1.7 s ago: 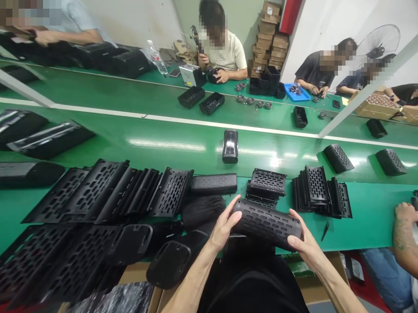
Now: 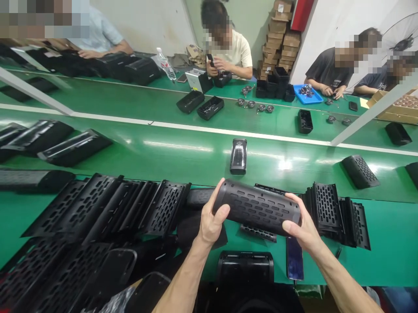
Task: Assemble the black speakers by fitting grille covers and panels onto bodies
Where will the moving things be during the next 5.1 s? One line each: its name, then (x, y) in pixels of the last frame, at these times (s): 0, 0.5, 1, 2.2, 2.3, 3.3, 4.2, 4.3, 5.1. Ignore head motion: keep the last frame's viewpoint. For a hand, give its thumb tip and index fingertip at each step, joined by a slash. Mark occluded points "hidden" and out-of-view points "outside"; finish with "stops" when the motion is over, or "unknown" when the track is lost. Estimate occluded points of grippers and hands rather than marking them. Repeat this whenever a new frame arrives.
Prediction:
black speaker with slotted grille: (257, 209) (286, 157) (295, 176) stops
black slotted grille cover: (258, 233) (258, 233) (258, 233) (258, 231) (257, 237) (253, 249) (254, 241) stops
black mesh fabric sheet: hidden (203, 226) (204, 226) (258, 233) (257, 237) (253, 249) (255, 241) stops
left hand: (228, 201)/(223, 178) (222, 225)/(224, 231) (224, 231)/(225, 239) (243, 222)/(238, 229) (240, 226)/(235, 234) (229, 238)/(226, 239) (231, 228)/(230, 232) (231, 228)/(230, 233) (230, 232)/(230, 234)
right hand: (286, 222)/(287, 195) (296, 159)/(297, 159) (295, 171)/(300, 171) (275, 227)/(278, 228) (275, 228)/(279, 232) (282, 243)/(285, 235) (282, 232)/(280, 228) (282, 231)/(280, 227) (280, 230)/(284, 231)

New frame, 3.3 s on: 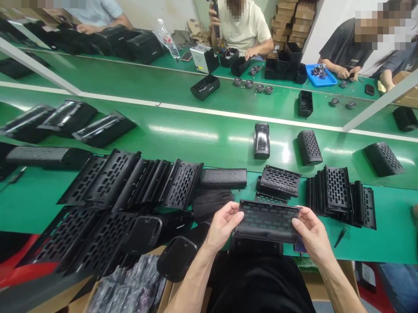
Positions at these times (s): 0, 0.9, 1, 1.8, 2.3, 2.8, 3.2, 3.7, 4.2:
black slotted grille cover: (267, 222) (268, 215) (268, 214) (268, 217) (270, 218) (271, 218) (271, 218) (272, 219) (262, 211)
black mesh fabric sheet: (267, 223) (268, 216) (268, 215) (268, 218) (270, 219) (271, 219) (271, 219) (272, 220) (262, 212)
left hand: (244, 212)/(240, 214) (246, 204)/(243, 209) (246, 203)/(243, 209) (245, 207)/(243, 210) (246, 208)/(244, 211) (246, 210)/(246, 211) (245, 212)/(244, 211) (244, 218)/(246, 210) (248, 238)/(258, 198)
right hand: (293, 218)/(295, 213) (294, 209)/(291, 207) (294, 209)/(290, 206) (291, 207)/(294, 210) (294, 207)/(297, 210) (296, 208)/(298, 210) (299, 209)/(299, 209) (304, 208)/(299, 206) (295, 207)/(294, 204)

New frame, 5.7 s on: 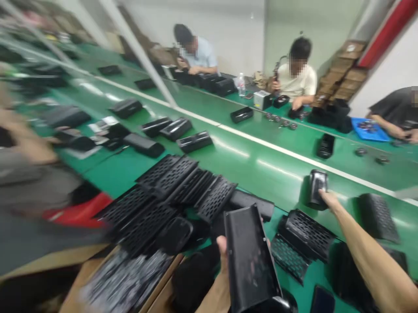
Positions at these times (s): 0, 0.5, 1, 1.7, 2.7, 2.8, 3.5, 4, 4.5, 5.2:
black speaker body: hidden (297, 180) (300, 197) outside (261, 283) (264, 286) (296, 267) (340, 309) hidden hidden
black slotted grille cover: (251, 257) (240, 245) (250, 247) (267, 250) (293, 233) (293, 234) (320, 223) (353, 243) (397, 271) (404, 260)
black mesh fabric sheet: (251, 257) (240, 245) (251, 247) (269, 250) hidden hidden hidden hidden hidden hidden
left hand: (219, 238)/(261, 228) (218, 224)/(254, 218) unknown

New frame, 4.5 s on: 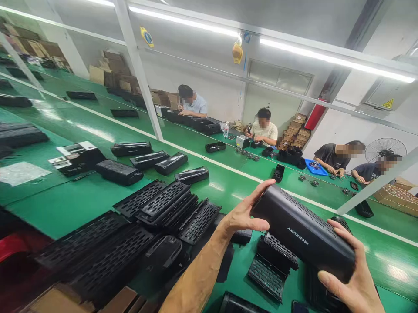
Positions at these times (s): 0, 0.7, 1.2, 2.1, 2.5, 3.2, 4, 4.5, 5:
black speaker body: (302, 233) (298, 224) (301, 224) (298, 222) (296, 222) (291, 238) (293, 243) (293, 248) (286, 256)
black slotted grille cover: (308, 217) (305, 206) (309, 207) (305, 205) (302, 207) hidden hidden hidden hidden
left hand: (268, 232)/(274, 182) (264, 223)/(268, 174) (266, 225)/(271, 176) (265, 224)/(268, 179) (265, 223)/(269, 181) unknown
right hand: (322, 265)/(334, 230) (324, 262)/(339, 220) (331, 267)/(351, 218) (319, 261)/(343, 219) (317, 256)/(334, 222) (296, 251)/(312, 214) (317, 262)/(326, 233) (317, 272)/(325, 237) (310, 273)/(314, 245)

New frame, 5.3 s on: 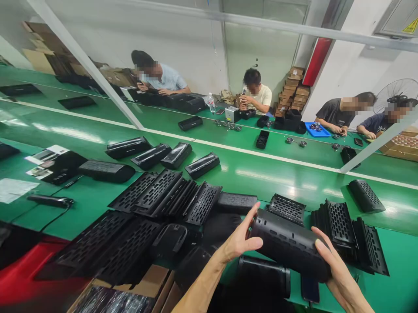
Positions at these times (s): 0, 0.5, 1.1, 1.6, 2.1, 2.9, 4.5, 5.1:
black speaker body: (289, 244) (287, 265) (287, 270) (287, 267) (285, 263) (284, 264) (296, 179) (301, 178)
black slotted grille cover: (287, 253) (287, 265) (287, 269) (286, 273) (284, 268) (284, 268) (298, 177) (303, 176)
black mesh fabric sheet: hidden (224, 229) (224, 229) (224, 229) (224, 229) (224, 229) (223, 230) (266, 235)
left hand: (262, 241)/(260, 204) (258, 253)/(260, 226) (256, 257)/(260, 231) (256, 265)/(259, 235) (258, 254)/(257, 239) (258, 247)/(256, 239) (236, 240)/(238, 245) (265, 246)/(263, 248)
right hand: (318, 237)/(313, 225) (314, 271)/(310, 259) (311, 297)/(308, 270) (310, 305)/(309, 269) (306, 301)/(305, 268) (309, 276)/(304, 266) (303, 184)/(311, 182) (273, 231)/(272, 239)

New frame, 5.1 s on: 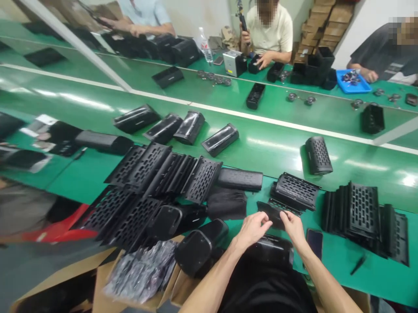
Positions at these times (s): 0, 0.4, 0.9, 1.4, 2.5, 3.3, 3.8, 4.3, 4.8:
black slotted grille cover: (280, 211) (281, 214) (283, 224) (281, 232) (281, 237) (283, 234) (262, 226) (246, 236) (258, 232)
black mesh fabric sheet: (272, 215) (281, 216) (283, 225) (281, 233) (281, 238) (283, 235) (262, 226) (247, 235) (258, 232)
black speaker body: (269, 250) (269, 250) (269, 250) (269, 250) (269, 250) (269, 250) (269, 250) (271, 247) (287, 253)
left hand: (270, 223)/(269, 224) (268, 207)/(267, 203) (269, 210)/(262, 211) (265, 219)/(261, 215) (256, 236)/(260, 214) (252, 229)/(261, 211) (244, 230)/(258, 216) (226, 217)/(262, 222) (238, 216)/(273, 217)
right hand: (280, 210)/(278, 216) (295, 216)/(299, 214) (300, 222)/(300, 223) (304, 227)/(302, 223) (311, 232)/(306, 221) (315, 232)/(309, 223) (306, 232)/(293, 223) (276, 259)/(268, 230) (283, 239)/(286, 223)

